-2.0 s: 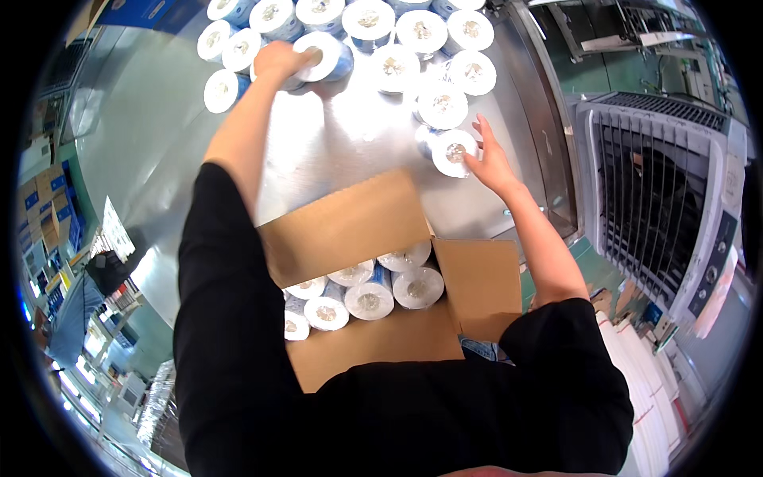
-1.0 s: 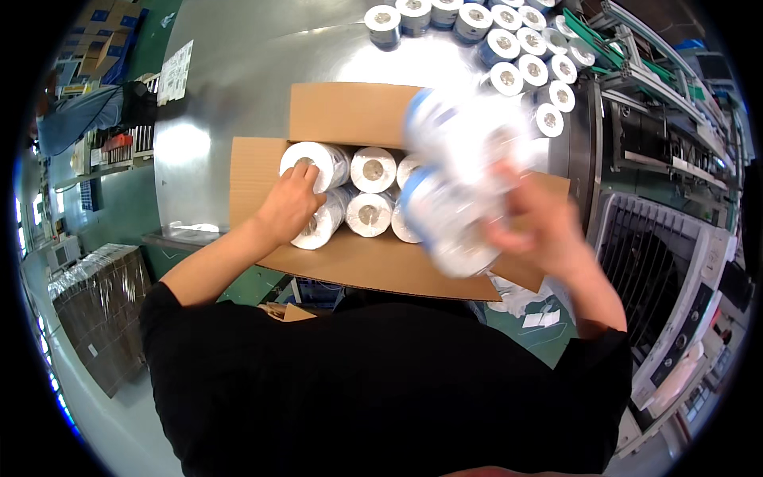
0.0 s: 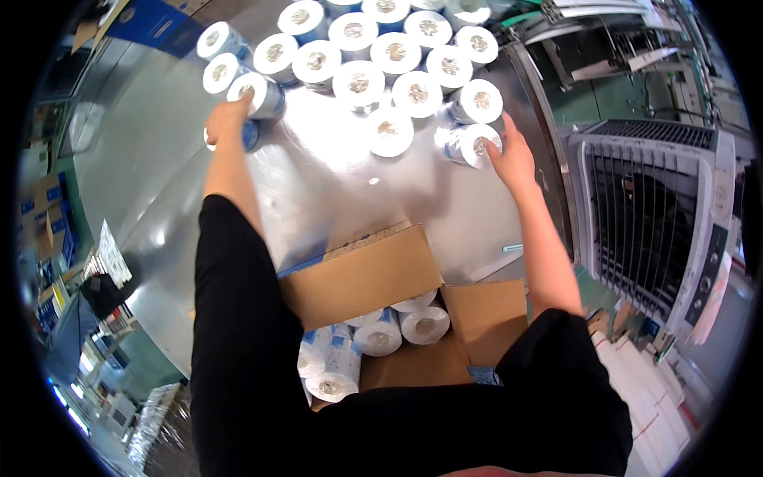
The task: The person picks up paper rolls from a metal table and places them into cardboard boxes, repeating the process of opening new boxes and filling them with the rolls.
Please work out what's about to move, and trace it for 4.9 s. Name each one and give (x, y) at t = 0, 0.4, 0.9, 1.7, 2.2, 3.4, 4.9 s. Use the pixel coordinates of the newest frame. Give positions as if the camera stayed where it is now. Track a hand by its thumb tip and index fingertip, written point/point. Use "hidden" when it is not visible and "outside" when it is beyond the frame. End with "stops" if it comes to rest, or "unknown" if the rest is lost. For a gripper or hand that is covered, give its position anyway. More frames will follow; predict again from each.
cardboard box with blue print: (381, 322) (381, 322) (381, 322) (336, 324) (335, 286) (126, 320) (126, 320)
pair of wrapped paper rolls: (244, 113) (195, 201) (365, 415) outside outside hidden hidden
pair of wrapped paper rolls: (477, 123) (477, 127) (523, 357) (425, 326) hidden hidden hidden
left hand: (251, 93)/(230, 109) (153, 215)/(161, 198) (373, 374)/(370, 359) (266, 404)/(245, 387) (301, 299)/(253, 293) (267, 424)/(246, 425) outside
right hand: (490, 145)/(507, 115) (474, 143)/(477, 107) (550, 322)/(593, 260) (471, 306)/(480, 297) (432, 320)/(449, 270) (395, 349)/(392, 339) (389, 340)/(388, 332)

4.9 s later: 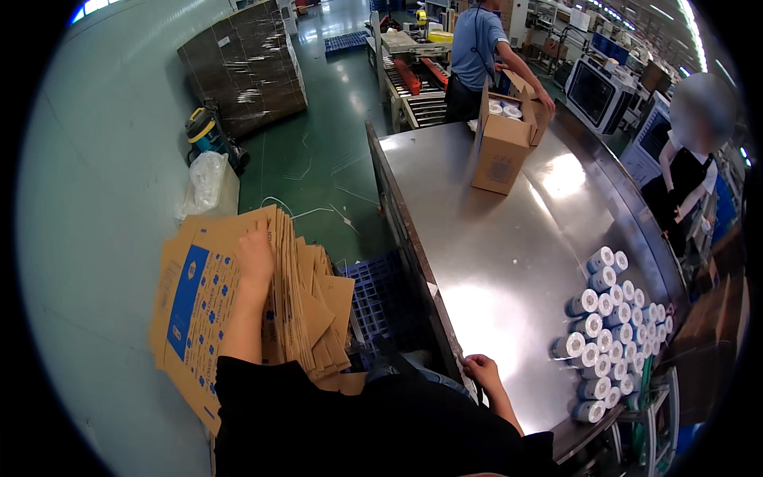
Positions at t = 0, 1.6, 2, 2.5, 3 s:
cardboard box with blue print: (205, 308) (580, 381) (542, 367) (558, 366) (550, 370)
left hand: (262, 237)/(264, 215) (542, 311)/(541, 318) (512, 333)/(513, 342) (535, 351)/(526, 341) (545, 327)/(561, 304)
right hand: (465, 360)/(465, 359) (615, 411)/(618, 411) (537, 411)/(543, 434) (609, 400)/(599, 395) (562, 413)/(580, 401)

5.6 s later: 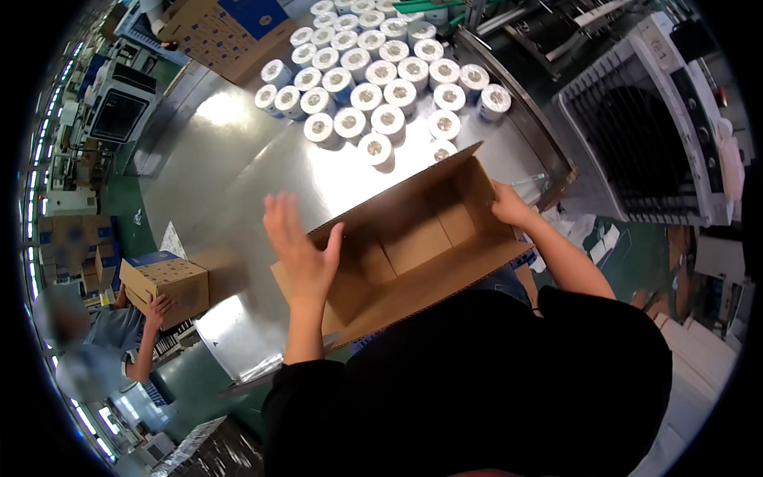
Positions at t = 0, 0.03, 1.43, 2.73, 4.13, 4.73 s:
cardboard box with blue print: (403, 244) (405, 245) (376, 240) stops
pair of wrapped paper rolls: (381, 135) (381, 135) (360, 154) (349, 263) (342, 267) (342, 267)
pair of wrapped paper rolls: (442, 137) (442, 137) (442, 137) (410, 210) (363, 243) (363, 243)
pair of wrapped paper rolls: hidden hidden hidden hidden (346, 142) (313, 127)
pair of wrapped paper rolls: hidden hidden hidden hidden (381, 128) (362, 77)
left hand: (327, 227)/(287, 212) (343, 220)/(311, 199) (371, 167)/(353, 150) (360, 265)/(358, 263) (347, 147)/(350, 134) (311, 143)/(311, 112)
right hand: (492, 200)/(481, 184) (490, 201)/(479, 185) (466, 135)/(470, 120) (459, 217)/(429, 198) (396, 135)/(375, 118) (415, 80)/(364, 63)

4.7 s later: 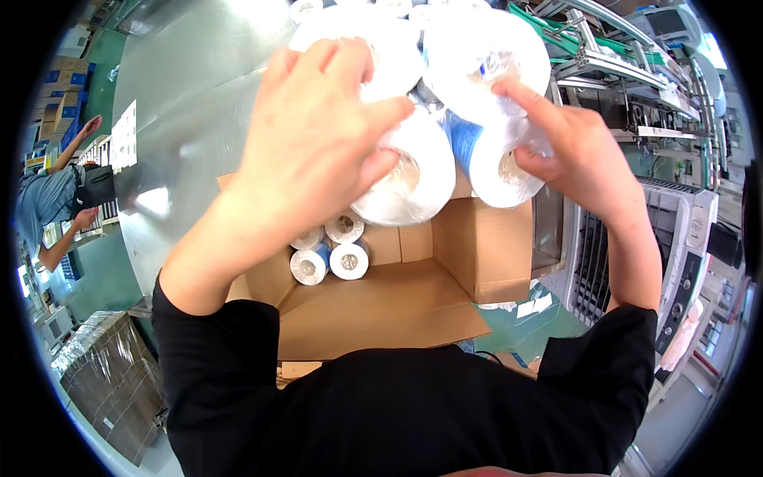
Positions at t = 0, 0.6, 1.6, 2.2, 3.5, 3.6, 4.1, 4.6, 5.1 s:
cardboard box with blue print: (381, 262) (381, 262) (381, 262) (381, 262) (381, 262) (381, 262) (361, 254) stops
pair of wrapped paper rolls: (379, 119) (356, 178) (382, 240) stops
pair of wrapped paper rolls: (491, 107) (483, 204) (423, 253) (422, 234) stops
pair of wrapped paper rolls: hidden hidden hidden (328, 76) (293, 250) (293, 251) (285, 252) stops
pair of wrapped paper rolls: hidden hidden hidden (491, 141) (538, 180) (428, 263) (332, 252) stops
pair of wrapped paper rolls: hidden hidden hidden hidden hidden hidden (420, 85) (419, 94) (408, 74)
pair of wrapped paper rolls: hidden hidden hidden hidden hidden hidden (460, 129) (455, 138) (485, 147)
left hand: (371, 148)/(401, 111) (351, 197)/(350, 165) (377, 253)/(386, 239) (320, 91)/(331, 73) (293, 266)/(296, 257) (295, 265)/(296, 259) (348, 163)/(340, 140) (425, 108)/(418, 86) (379, 68)/(366, 58)
right hand: (533, 148)/(503, 91) (504, 240)/(492, 177) (430, 268)/(426, 237) (395, 247)/(392, 236) (550, 238)/(580, 186) (468, 305)/(462, 260) (341, 267)/(335, 234) (443, 153)/(469, 131) (490, 161)/(503, 140)

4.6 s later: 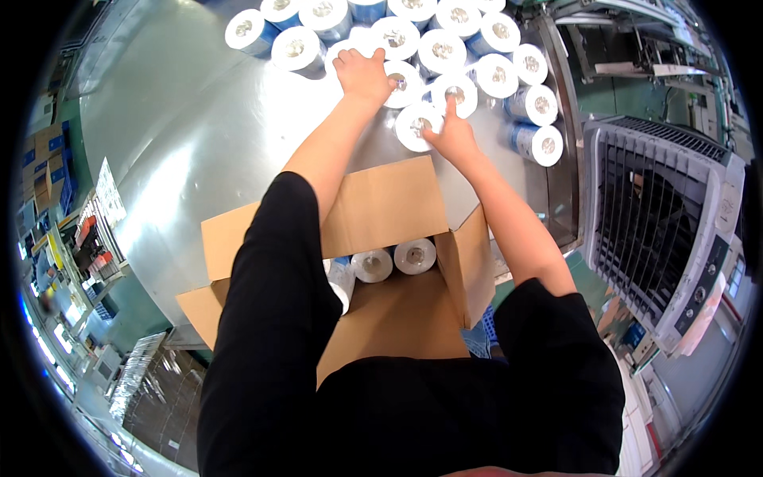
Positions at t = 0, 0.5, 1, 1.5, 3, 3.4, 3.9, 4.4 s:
pair of wrapped paper rolls: (376, 72) (340, 68) (360, 279) (346, 284) stops
pair of wrapped paper rolls: (436, 111) (473, 119) (437, 300) (401, 274) (397, 266) stops
pair of wrapped paper rolls: hidden hidden hidden hidden (248, 334) (256, 320) (249, 312) (247, 320)
pair of wrapped paper rolls: hidden hidden hidden hidden (336, 333) (324, 297) (296, 305) (290, 312)
left hand: (392, 83)/(377, 57) (304, 68)/(291, 56) (373, 285)/(371, 270) (321, 186)/(332, 163) (258, 354)/(263, 335) (265, 340)/(268, 322) (253, 327)/(262, 311) (326, 107)/(346, 82)
right hand: (425, 131)/(453, 97) (482, 138)/(496, 106) (491, 339)/(483, 313) (404, 268)/(398, 240) (371, 350)/(338, 313) (346, 311)/(323, 275) (313, 319)/(295, 286) (533, 137)/(547, 135)

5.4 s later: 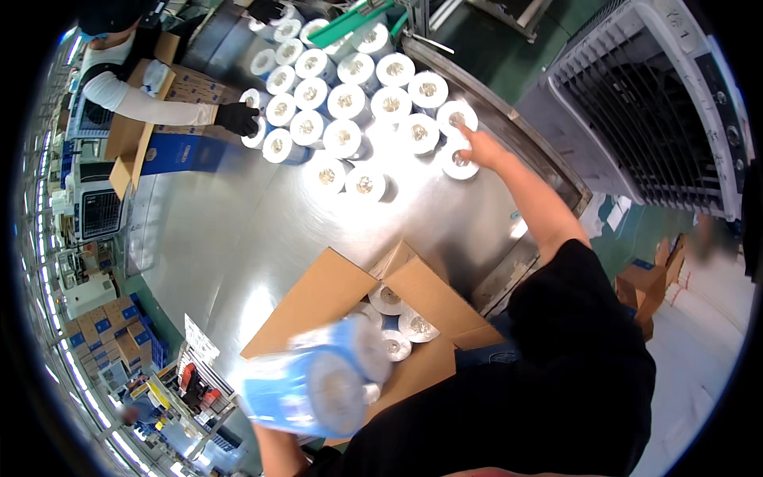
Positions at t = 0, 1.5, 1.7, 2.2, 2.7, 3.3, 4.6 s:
cardboard box with blue print: (370, 334) (370, 334) (370, 334) (370, 334) (336, 347) (344, 343) (208, 396)
pair of wrapped paper rolls: (316, 382) (366, 371) (366, 371) (366, 371) (366, 371) (366, 371) hidden
pair of wrapped paper rolls: (458, 138) (411, 329) (400, 344) (409, 322) (409, 322) hidden hidden
left hand: (284, 355)/(285, 338) (323, 382)/(287, 367) (341, 389)/(302, 366) (352, 367)/(319, 342) (304, 396)/(285, 394) (300, 310)/(276, 305) (280, 349)/(245, 351)
right hand: (464, 155)/(461, 125) (409, 335)/(413, 307) (369, 343)/(352, 312) (413, 306)/(391, 288) (380, 331)/(388, 317) (412, 299)/(419, 255) (436, 307)/(435, 301)

